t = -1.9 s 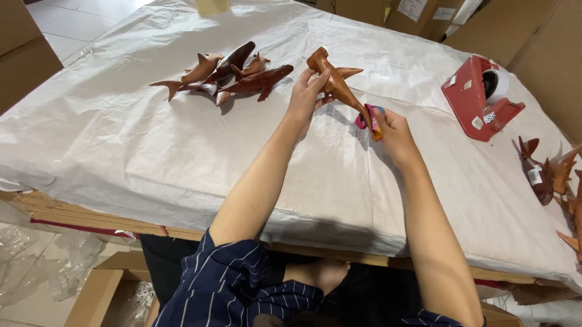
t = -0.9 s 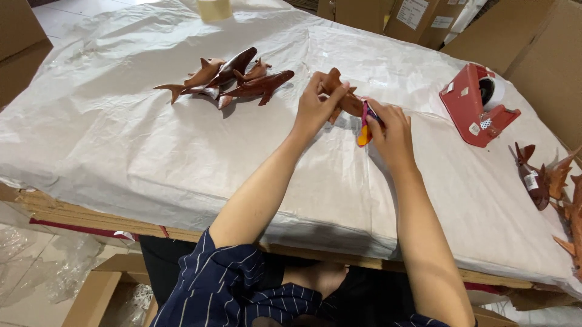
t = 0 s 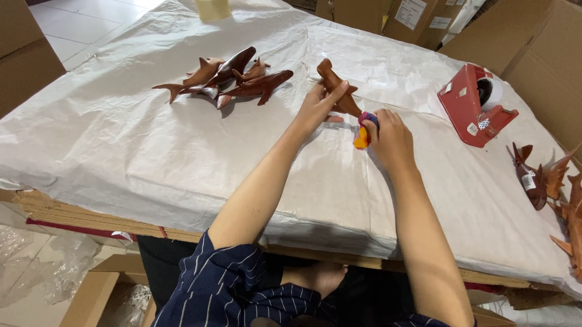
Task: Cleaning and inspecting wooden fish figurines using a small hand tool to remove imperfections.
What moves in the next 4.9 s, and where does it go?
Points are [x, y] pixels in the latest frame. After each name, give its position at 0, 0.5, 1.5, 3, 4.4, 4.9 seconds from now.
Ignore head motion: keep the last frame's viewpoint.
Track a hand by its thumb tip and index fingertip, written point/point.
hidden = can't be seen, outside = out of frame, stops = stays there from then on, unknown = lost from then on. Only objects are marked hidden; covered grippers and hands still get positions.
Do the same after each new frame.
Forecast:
light brown wooden hammerhead shark: [342, 94] [344, 105] [346, 101] [317, 83] [339, 86] [380, 122]
small multicolored cloth: [366, 128] [379, 125] [375, 128] [393, 115] [386, 109] [400, 116]
left hand: [348, 83]/[341, 82] [360, 92]/[353, 85] [368, 101]/[358, 94] [333, 83]/[331, 75] [345, 84]/[337, 86] [372, 121]/[376, 108]
right hand: [364, 120]/[373, 120] [380, 118]/[383, 113] [370, 115]/[372, 126] [404, 110]/[398, 114] [395, 107]/[390, 101] [396, 110]/[400, 100]

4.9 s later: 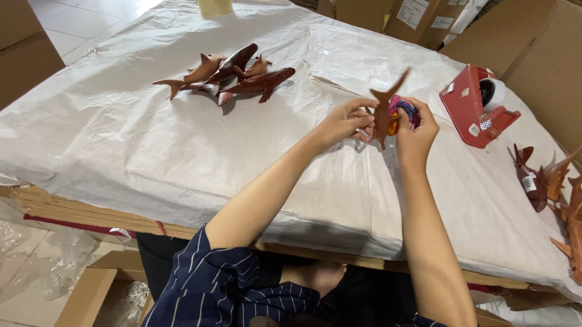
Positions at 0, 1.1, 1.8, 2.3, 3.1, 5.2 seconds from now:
light brown wooden hammerhead shark: [382, 120] [297, 67] [267, 77] [247, 86] [256, 89] [283, 96]
small multicolored cloth: [402, 114] [384, 121] [379, 126] [376, 126] [373, 126] [386, 133]
left hand: [374, 118]/[378, 106] [297, 65]/[292, 62] [265, 83]/[261, 96] [292, 65]/[275, 35] [326, 95]/[307, 77] unknown
right hand: [398, 108]/[402, 98] [389, 118]/[387, 105] [382, 121]/[385, 111] [380, 120]/[381, 113] [375, 121]/[375, 114] [389, 130]/[392, 122]

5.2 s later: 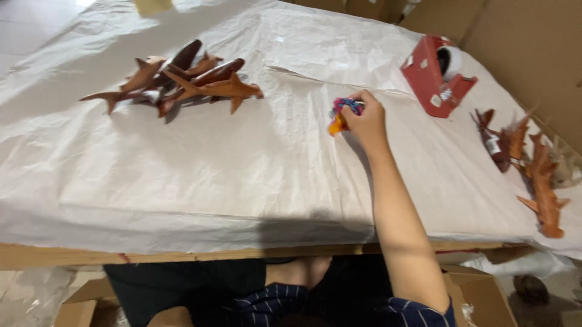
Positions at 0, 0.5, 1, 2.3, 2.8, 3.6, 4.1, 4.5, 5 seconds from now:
small multicolored cloth: [343, 113] [430, 100] hidden [388, 91] [373, 91] [301, 111] [334, 96] [291, 113] [332, 103]
dark wooden shark with barcode sticker: [495, 145] [495, 145] [495, 139] [312, 96] [324, 114] [300, 94] [323, 119] [292, 98] [311, 112]
right hand: [345, 108]/[347, 100] [415, 92]/[425, 91] [487, 141]/[502, 140] [382, 84]/[412, 69] [359, 85]/[372, 72] [301, 117]/[296, 109] [334, 98]/[334, 92] [293, 124]/[287, 119] [326, 98]/[324, 91]

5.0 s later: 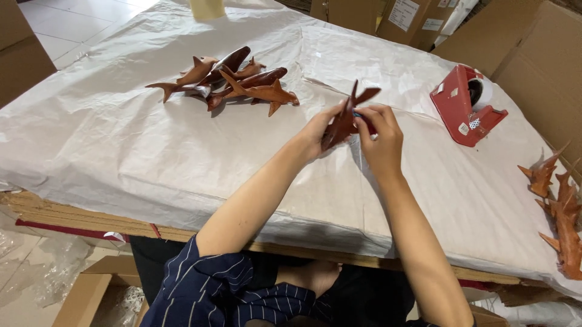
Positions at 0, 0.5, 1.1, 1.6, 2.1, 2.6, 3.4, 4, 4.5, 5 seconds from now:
small multicolored cloth: [362, 121] [330, 123] [363, 120] [348, 123] [341, 131] [359, 124] [362, 132] [374, 120] [377, 112] [375, 115]
dark wooden shark with barcode sticker: [339, 127] [329, 107] [344, 119] [337, 117] [330, 113] [339, 120] [344, 112] [343, 116] [355, 132] [353, 132]
left hand: [345, 100]/[351, 113] [323, 90]/[327, 90] [347, 92]/[351, 90] [340, 95]/[346, 93] [325, 92]/[325, 87] [353, 106]/[352, 89] [356, 107]/[359, 92] [346, 93]/[347, 93] [361, 103]/[374, 113] [353, 101]/[365, 109]
right hand: [356, 116]/[356, 109] [325, 134]/[322, 127] [362, 115]/[364, 108] [347, 122]/[349, 114] [336, 132]/[338, 123] [350, 121]/[349, 115] [352, 123]/[353, 120] [374, 111]/[371, 111] [374, 115]/[372, 102] [362, 120]/[366, 110]

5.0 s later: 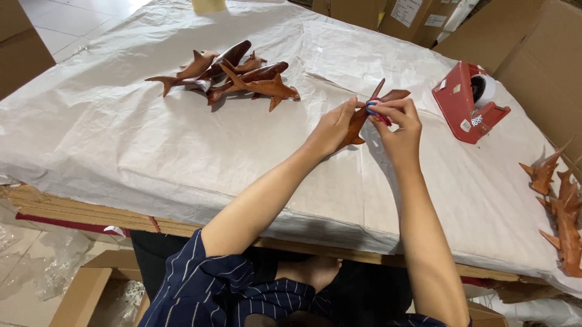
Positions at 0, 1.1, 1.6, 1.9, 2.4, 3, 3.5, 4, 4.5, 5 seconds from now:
small multicolored cloth: [377, 110] [395, 106] [412, 107] [395, 113] [392, 113] [409, 106] [416, 106] [412, 107] [394, 105] [374, 102]
dark wooden shark with barcode sticker: [355, 127] [364, 133] [365, 131] [363, 125] [359, 128] [362, 126] [361, 121] [361, 120] [359, 114] [354, 132]
left hand: [356, 95]/[367, 104] [370, 126]/[378, 118] [367, 123]/[374, 116] [365, 120]/[370, 113] [362, 125]/[368, 117] [368, 120]/[373, 111] [370, 121]/[375, 102] [372, 118]/[379, 101] [372, 113]/[365, 89] [364, 104]/[371, 107]
right hand: [364, 115]/[368, 105] [384, 111]/[389, 101] [402, 107]/[409, 100] [383, 113]/[386, 106] [381, 118]/[384, 112] [400, 106]/[405, 100] [412, 103]/[419, 97] [420, 105]/[425, 100] [395, 104]/[405, 98] [372, 111]/[370, 102]

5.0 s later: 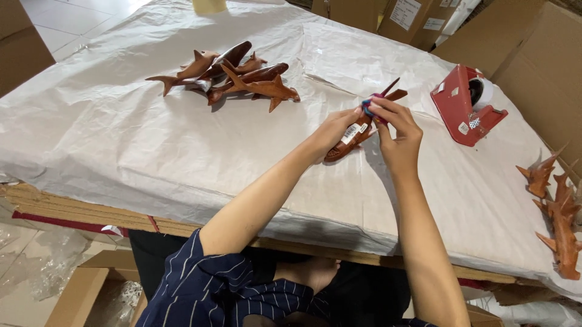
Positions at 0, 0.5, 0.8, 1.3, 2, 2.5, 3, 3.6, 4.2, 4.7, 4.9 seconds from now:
small multicolored cloth: [373, 106] [391, 104] [405, 99] [371, 112] [393, 107] [383, 110] [361, 116] [393, 107] [358, 117] [362, 119] [375, 118]
dark wooden shark with barcode sticker: [353, 135] [357, 141] [357, 142] [351, 137] [349, 124] [348, 127] [345, 127] [351, 122] [342, 120] [342, 125] [346, 125]
left hand: [363, 109]/[370, 111] [370, 123]/[377, 116] [370, 127]/[379, 117] [367, 116]/[374, 103] [356, 109]/[359, 94] [363, 118]/[359, 98] [351, 104]/[353, 92] [355, 101]/[346, 88] [347, 97]/[330, 85] [354, 103]/[346, 98] [358, 100]/[352, 96]
right hand: [371, 115]/[369, 107] [387, 109]/[386, 106] [402, 104]/[399, 102] [373, 118]/[374, 115] [402, 113]/[408, 106] [395, 114]/[398, 109] [368, 125]/[371, 113] [403, 111]/[408, 104] [360, 121]/[357, 114] [358, 123]/[358, 114] [374, 118]/[376, 110]

